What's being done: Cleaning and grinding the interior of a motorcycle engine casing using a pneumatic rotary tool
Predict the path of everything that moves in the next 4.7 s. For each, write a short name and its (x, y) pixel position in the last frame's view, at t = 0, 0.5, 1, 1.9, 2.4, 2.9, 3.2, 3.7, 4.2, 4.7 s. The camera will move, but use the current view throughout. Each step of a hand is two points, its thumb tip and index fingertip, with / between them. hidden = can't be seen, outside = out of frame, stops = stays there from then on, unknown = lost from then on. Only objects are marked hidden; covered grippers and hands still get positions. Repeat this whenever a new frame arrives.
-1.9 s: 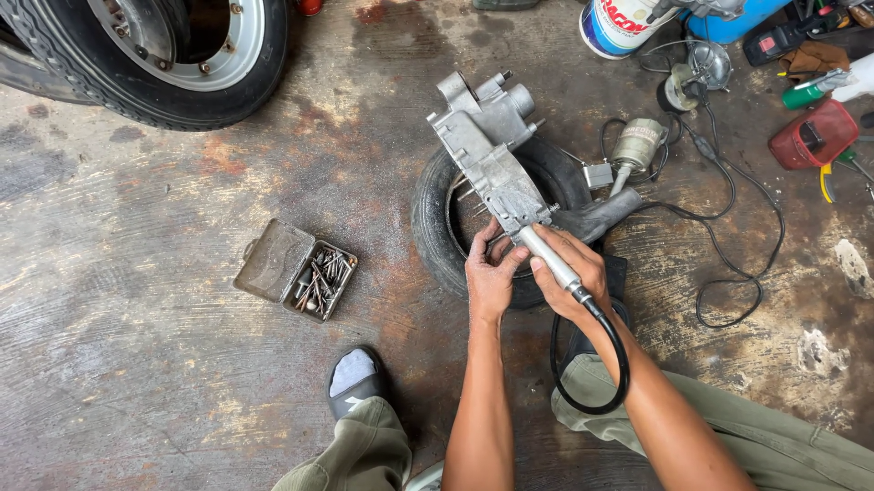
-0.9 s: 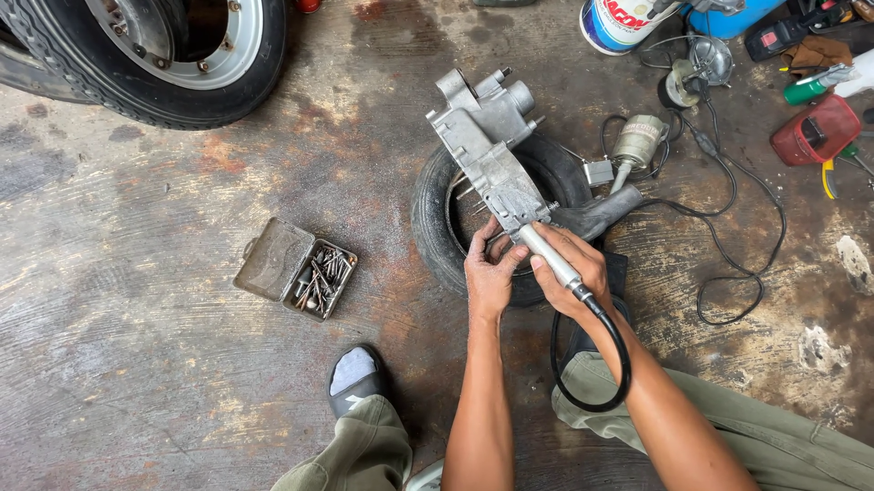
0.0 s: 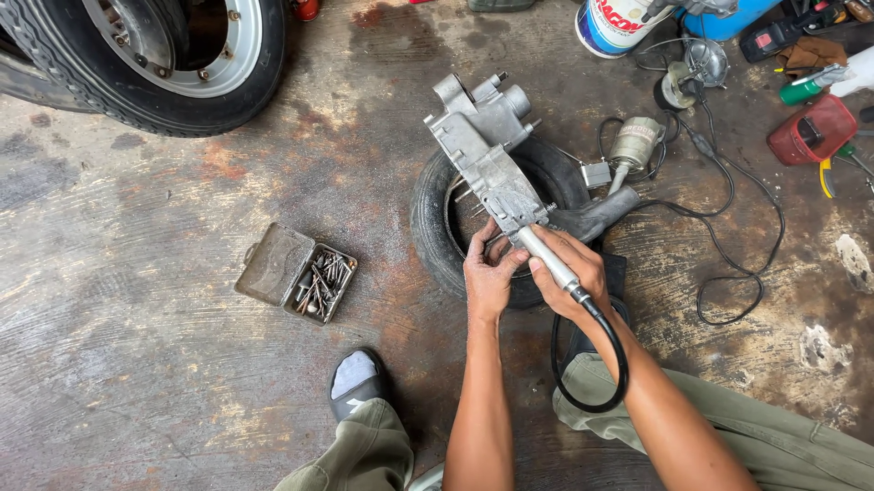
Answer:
gray metal engine casing: (490, 165) (493, 172) (495, 174) (489, 175) (500, 172) (503, 172) (502, 171) (504, 143) (483, 152) (472, 163)
silver rotary tool with black flexible shaft: (549, 258) (584, 247) (583, 229) (547, 248) (563, 192) (561, 196) (569, 187) (573, 184) (557, 185) (542, 174)
left hand: (528, 257)/(494, 223) (531, 256)/(494, 221) (522, 246)/(496, 220) (511, 242)/(490, 219) (469, 211)/(485, 200) (475, 181)/(479, 192) (482, 174)/(477, 181) (489, 158)/(469, 161) (467, 177)/(457, 180) (458, 204)/(453, 206)
right hand: (534, 258)/(532, 230) (571, 251)/(580, 205) (582, 267)/(568, 219) (538, 257)/(541, 257) (537, 209)/(551, 202) (538, 213)/(547, 203) (546, 200)/(555, 190) (541, 191)/(552, 185) (533, 196)/(549, 184) (519, 201)/(532, 185)

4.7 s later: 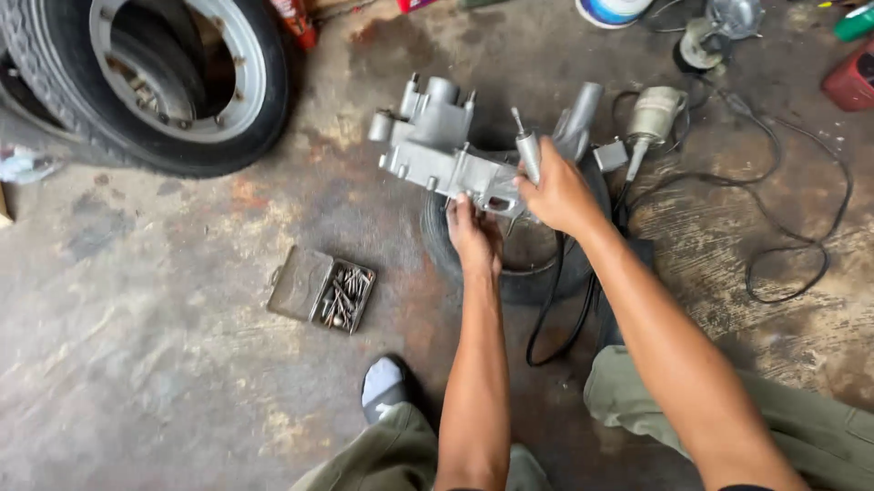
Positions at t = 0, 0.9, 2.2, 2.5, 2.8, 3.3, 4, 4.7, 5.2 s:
silver rotary tool with black flexible shaft: (531, 161) (560, 231) (554, 223) stops
left hand: (457, 207)/(457, 209) (510, 229)/(488, 213) (538, 234)/(509, 215) stops
right hand: (513, 193)/(524, 174) (556, 240)/(552, 226) (548, 230)/(549, 222) (547, 231)/(549, 222) (547, 231)/(550, 222) (545, 233)/(552, 225) (545, 232)/(555, 230) stops

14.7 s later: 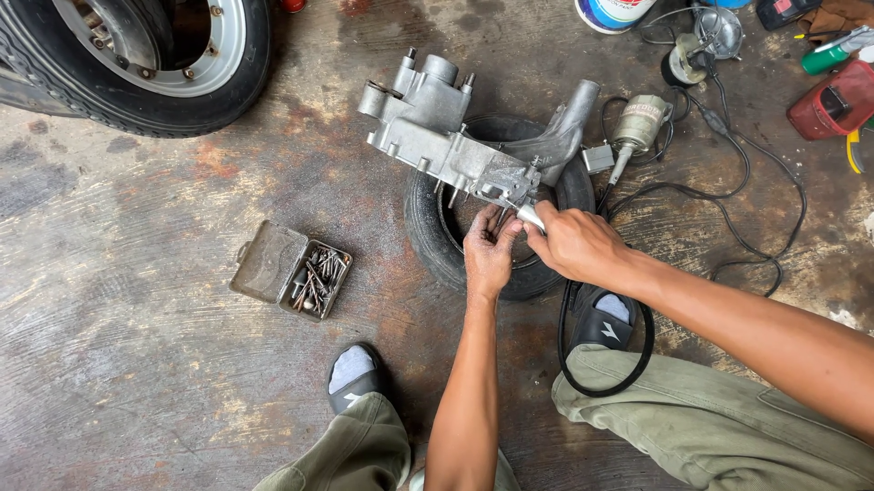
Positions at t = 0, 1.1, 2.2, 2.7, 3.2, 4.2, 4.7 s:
left hand: (520, 227)/(501, 205) (501, 223)/(502, 209) (521, 226)/(502, 207) stops

